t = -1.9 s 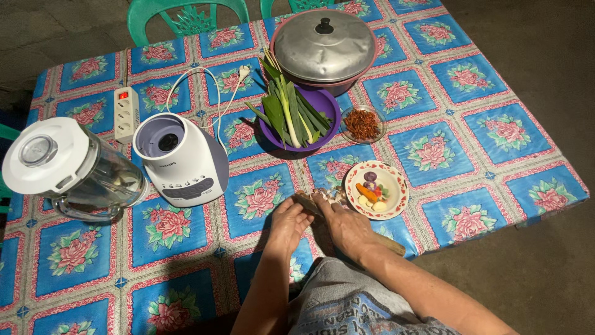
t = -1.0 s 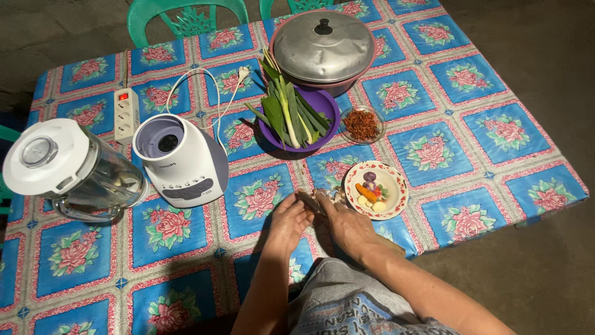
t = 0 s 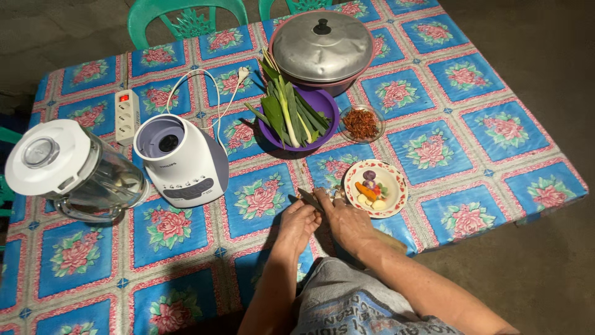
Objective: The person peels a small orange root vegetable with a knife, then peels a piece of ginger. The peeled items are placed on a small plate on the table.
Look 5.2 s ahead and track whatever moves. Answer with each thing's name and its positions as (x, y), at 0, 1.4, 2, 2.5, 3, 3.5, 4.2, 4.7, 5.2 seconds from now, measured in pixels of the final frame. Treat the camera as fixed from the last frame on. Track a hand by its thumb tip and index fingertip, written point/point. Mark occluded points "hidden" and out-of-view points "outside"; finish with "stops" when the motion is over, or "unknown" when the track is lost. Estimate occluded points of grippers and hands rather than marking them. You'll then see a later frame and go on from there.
small piece of ginger: hidden (313, 215) (303, 198) (301, 197) (307, 197) (314, 203) (312, 201) (311, 200) (303, 196)
left hand: (312, 204)/(314, 201) (309, 203)/(309, 200) (299, 205)/(298, 192) (301, 203)/(303, 197) (307, 203)/(310, 197) (311, 205)/(315, 199) (307, 202)/(311, 197) (308, 205)/(314, 195) (303, 203)/(302, 192)
right hand: (336, 215)/(320, 188) (339, 222)/(320, 189) (333, 226)/(318, 194) (331, 228)/(318, 196) (329, 223)/(321, 193) (331, 216)/(323, 190) (335, 217)/(316, 189) (329, 211)/(324, 186) (331, 225)/(315, 197)

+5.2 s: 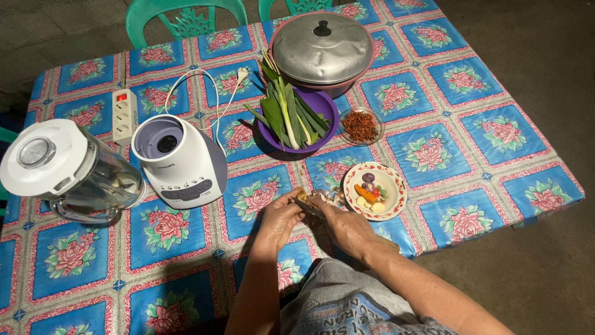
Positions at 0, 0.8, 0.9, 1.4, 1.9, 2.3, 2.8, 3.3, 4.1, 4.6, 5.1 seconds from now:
knife with wooden handle: (313, 209) (312, 201) (312, 205) (312, 205) (322, 198) (311, 208) (311, 206) (313, 205) (312, 204) (313, 198) (312, 204)
left hand: (302, 204)/(301, 192) (314, 203)/(315, 195) (311, 201)/(309, 193) (309, 205)/(309, 193) (304, 205)/(301, 187) (296, 198)/(294, 183) (300, 199)/(300, 185) (303, 200)/(303, 183) (310, 204)/(310, 189) (310, 204)/(314, 194) (304, 200)/(306, 191)
right hand: (330, 226)/(314, 197) (332, 219)/(316, 188) (331, 221)/(317, 189) (331, 222)/(317, 191) (331, 213)/(324, 186) (332, 226)/(317, 196) (329, 225)/(316, 194) (328, 223)/(317, 190) (329, 222)/(318, 190) (334, 214)/(317, 187) (337, 222)/(318, 191)

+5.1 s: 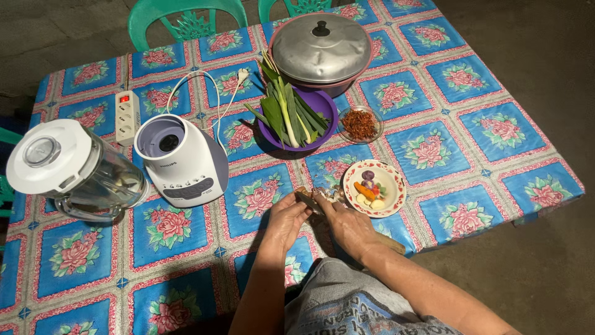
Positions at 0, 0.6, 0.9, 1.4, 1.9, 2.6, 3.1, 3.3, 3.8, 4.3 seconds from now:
knife with wooden handle: (312, 204) (316, 196) (311, 207) (310, 206) (309, 204) (309, 201) (315, 200) (310, 205) (311, 201) (316, 191)
small piece of ginger: (302, 191) (317, 205) (300, 190) (298, 190) (300, 190) (302, 190) (300, 191) (300, 190) (301, 189) (309, 196)
left hand: (304, 201)/(306, 191) (317, 211)/(318, 201) (297, 201)/(297, 183) (296, 198)/(296, 184) (299, 200)/(298, 185) (303, 201)/(305, 189) (301, 199)/(302, 186) (298, 199)/(297, 184) (301, 198)/(301, 185) (309, 201)/(310, 190)

